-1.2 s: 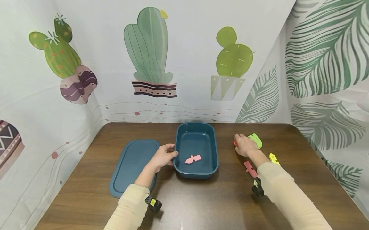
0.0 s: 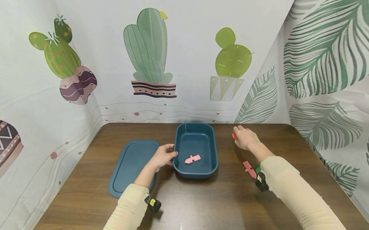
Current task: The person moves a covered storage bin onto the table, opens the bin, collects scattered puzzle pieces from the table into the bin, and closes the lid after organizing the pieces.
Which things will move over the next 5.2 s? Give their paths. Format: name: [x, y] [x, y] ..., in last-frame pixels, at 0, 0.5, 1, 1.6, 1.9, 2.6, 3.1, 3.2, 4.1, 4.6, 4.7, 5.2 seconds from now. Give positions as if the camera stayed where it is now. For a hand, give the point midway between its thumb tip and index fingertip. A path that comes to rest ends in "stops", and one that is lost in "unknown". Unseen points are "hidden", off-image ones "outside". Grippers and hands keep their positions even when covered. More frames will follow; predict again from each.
orange puzzle piece: [234, 136] [232, 133] [230, 131] [226, 130] [223, 130] [217, 132] [212, 134] [211, 134] [204, 139] [202, 142] [202, 144] [200, 149]
right hand: [239, 138] [236, 135] [234, 133] [231, 132] [227, 132] [220, 133] [214, 134] [213, 135] [206, 142] [204, 145] [204, 146] [202, 151]

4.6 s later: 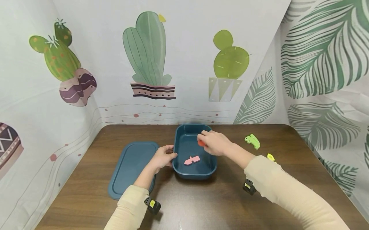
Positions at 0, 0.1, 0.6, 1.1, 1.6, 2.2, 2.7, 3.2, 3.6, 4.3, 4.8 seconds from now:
orange puzzle piece: [201, 143] [201, 144] [199, 149] [198, 154] [197, 158] [197, 160] [198, 166] stops
right hand: [203, 146] [203, 147] [202, 152] [200, 157] [198, 161] [197, 162] [196, 162] [194, 161] [196, 160] [204, 159] [215, 156]

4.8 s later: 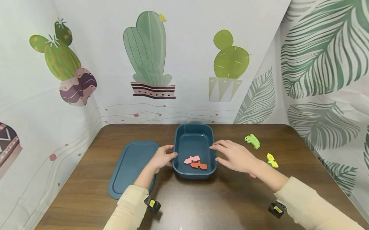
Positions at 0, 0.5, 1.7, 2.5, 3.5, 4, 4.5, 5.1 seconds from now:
dark pink puzzle piece: [253, 175] [253, 175] [246, 166] [245, 165] [241, 163] stops
right hand: [215, 155] [226, 154] [242, 165] [245, 168] [241, 166] stops

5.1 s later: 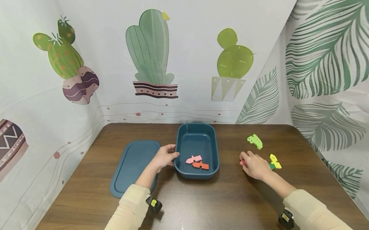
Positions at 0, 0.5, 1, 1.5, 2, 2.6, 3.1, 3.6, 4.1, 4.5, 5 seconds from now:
dark pink puzzle piece: [243, 163] [242, 163] [243, 160] [241, 156] [240, 152] [238, 148] [236, 142] [231, 139] [224, 138] [219, 137] [214, 137]
right hand: [244, 164] [243, 164] [245, 161] [244, 158] [243, 154] [241, 149] [239, 143] [234, 140] [227, 139] [221, 137] [216, 138]

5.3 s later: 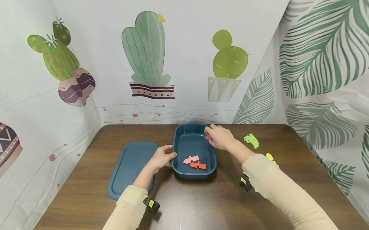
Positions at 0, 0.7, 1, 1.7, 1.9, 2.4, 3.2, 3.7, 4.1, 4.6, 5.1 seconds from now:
dark pink puzzle piece: [208, 137] [202, 139] [200, 140] [197, 143] [197, 143] [197, 143] [198, 150] stops
right hand: [209, 137] [203, 140] [202, 141] [198, 144] [198, 144] [198, 144] [196, 142] [199, 144] [204, 143] [212, 145] [220, 147]

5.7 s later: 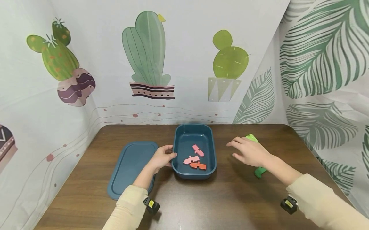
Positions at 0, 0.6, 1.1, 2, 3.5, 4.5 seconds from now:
right hand: [232, 151] [242, 155] [251, 156] [259, 168] [259, 172] [258, 172]

